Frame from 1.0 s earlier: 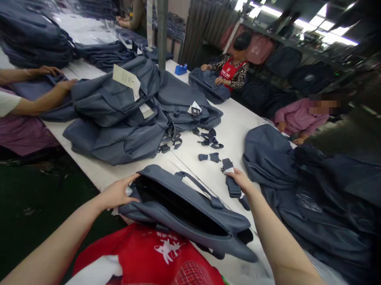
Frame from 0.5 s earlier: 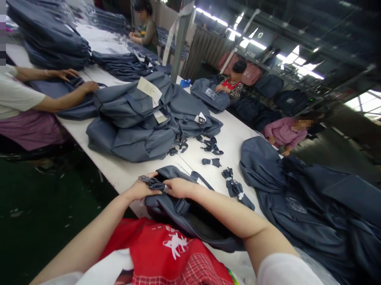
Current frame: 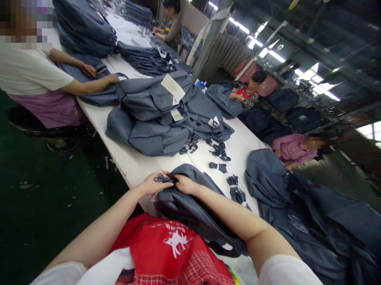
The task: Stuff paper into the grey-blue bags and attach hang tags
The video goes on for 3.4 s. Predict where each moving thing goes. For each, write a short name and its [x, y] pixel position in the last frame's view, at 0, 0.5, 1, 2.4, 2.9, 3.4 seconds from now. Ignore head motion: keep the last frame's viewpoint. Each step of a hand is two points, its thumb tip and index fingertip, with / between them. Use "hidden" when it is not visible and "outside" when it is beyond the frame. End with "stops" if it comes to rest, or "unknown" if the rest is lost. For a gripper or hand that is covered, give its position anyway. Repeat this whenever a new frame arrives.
grey-blue bag: [193, 210] [195, 211] [196, 210] [195, 206] [209, 211] [217, 222]
crumpled white paper: [148, 204] [148, 202] [149, 200] [156, 182] [173, 187] [197, 197]
left hand: [172, 184]/[171, 175] [169, 190]/[169, 184] [158, 175]/[157, 176] [163, 179]/[162, 180] [180, 195]/[184, 174] [201, 208]/[207, 182]
right hand: [172, 183]/[167, 180] [171, 178]/[171, 182] [175, 190]/[176, 191] unknown

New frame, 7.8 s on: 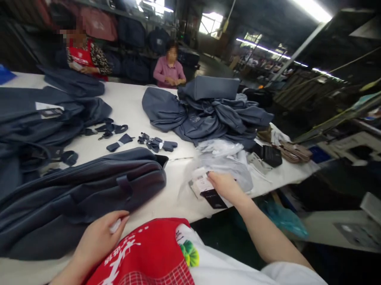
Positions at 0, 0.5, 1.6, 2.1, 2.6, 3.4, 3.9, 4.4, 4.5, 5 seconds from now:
crumpled white paper: [115, 226] [137, 218] [144, 212] [149, 214] [149, 222] [124, 241] [110, 235] [96, 228] [93, 227] [76, 222]
black and white hang tag set: [207, 188] [168, 178] [160, 185] [174, 190] [180, 213] [142, 215] [133, 188] [125, 187] [124, 192] [130, 204]
black and white hang tag set: [213, 198] [164, 207] stops
left hand: [128, 219]/[128, 214] [152, 193]/[154, 192] [155, 188]/[154, 193] [159, 190]/[160, 188] [169, 215]/[169, 183] [146, 221]/[144, 212] [127, 204]/[134, 198] [117, 199]/[121, 197] [114, 199]/[119, 197] [118, 203]/[125, 194]
right hand: [210, 179]/[210, 180] [178, 170]/[176, 174] [182, 165]/[181, 168] [188, 170]/[187, 172] [176, 176]/[177, 179] [144, 205]/[146, 171] [141, 188]/[148, 164] [138, 201]/[127, 179] [137, 201]/[125, 180] [131, 187]/[137, 174]

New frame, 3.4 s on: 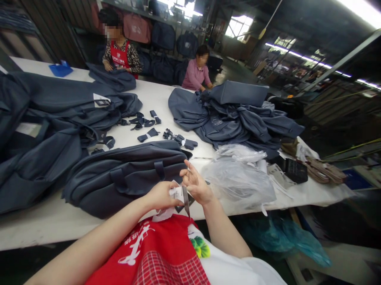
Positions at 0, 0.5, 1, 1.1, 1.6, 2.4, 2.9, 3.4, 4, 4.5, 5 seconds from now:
grey-blue bag: [122, 178] [122, 178] [122, 178] [122, 178] [122, 178] [122, 178] [122, 178] [122, 178] [122, 178] [122, 178] [113, 173]
crumpled white paper: [163, 215] [154, 206] [145, 198] [143, 197] [132, 190] [143, 208] [135, 209] [137, 201] [72, 245] [50, 252] [71, 201]
black and white hang tag set: [181, 196] [173, 173] [166, 172] [165, 175] [171, 185] [166, 195] [157, 194] [140, 176] [96, 212] [80, 218] [76, 181]
left hand: [182, 203]/[178, 196] [166, 186]/[170, 183] [161, 180]/[162, 179] [158, 179]/[160, 179] [161, 183]/[165, 177] [167, 197]/[165, 189] [154, 190]/[155, 189] [139, 178]/[136, 167] [96, 208]/[100, 203] [81, 211]/[87, 213] [80, 173]/[85, 179]
right hand: [189, 186]/[187, 161] [184, 173]/[186, 155] [175, 185]/[169, 165] [174, 185]/[167, 166] [174, 172]/[178, 162] [165, 188]/[163, 171] [160, 182]/[159, 171] [144, 173]/[142, 171] [119, 180]/[121, 186] unknown

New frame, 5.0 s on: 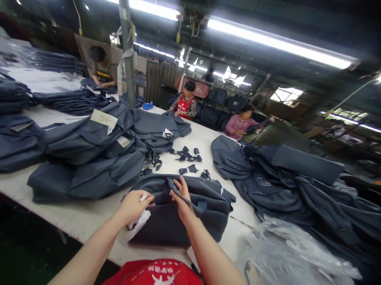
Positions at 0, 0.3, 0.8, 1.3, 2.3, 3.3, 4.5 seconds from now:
grey-blue bag: [177, 210] [179, 207] [182, 206] [184, 210] [184, 216] [183, 217] [185, 213]
crumpled white paper: [141, 221] [151, 210] [154, 214] [151, 227] [144, 230] [147, 230] [154, 228]
black and white hang tag set: [149, 203] [159, 189] [167, 195] [166, 212] [160, 235] [161, 241] [170, 220]
left hand: [154, 197]/[153, 203] [157, 188]/[159, 189] [163, 197]/[168, 195] [170, 202]/[171, 203] [165, 201]/[158, 209] [166, 203]/[163, 210] [166, 201]/[161, 210]
right hand: [172, 192]/[176, 184] [171, 191]/[170, 182] [174, 184]/[167, 190] [172, 208]/[166, 198] [190, 197]/[188, 201] [184, 194]/[182, 199] [172, 221]/[172, 219]

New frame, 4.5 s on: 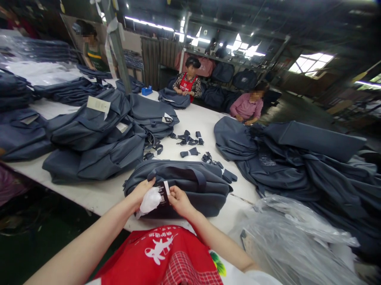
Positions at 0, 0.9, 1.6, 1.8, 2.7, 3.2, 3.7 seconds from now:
grey-blue bag: [179, 188] [179, 188] [179, 187] [177, 185] [172, 200] [178, 142] [154, 99]
crumpled white paper: [149, 201] hidden [152, 200] [149, 207] [111, 222] [126, 210] [141, 198]
black and white hang tag set: [164, 194] [167, 191] [174, 189] [159, 188] [145, 219] [170, 92] hidden
right hand: [167, 196]/[168, 194] [167, 225]/[159, 206] [180, 192]/[186, 188] [182, 205]/[184, 199] [188, 185]/[189, 184] [204, 89]/[200, 92] [155, 198]/[154, 192]

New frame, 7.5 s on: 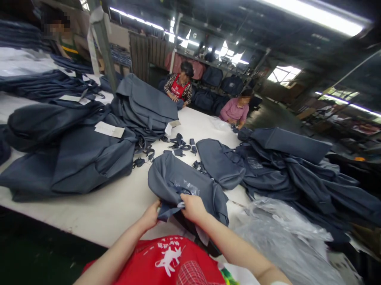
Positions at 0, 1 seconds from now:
grey-blue bag: [188, 190] [171, 220]
left hand: [165, 210]/[168, 203] [159, 216]/[160, 209]
right hand: [183, 208]/[182, 201] [211, 241]/[209, 227]

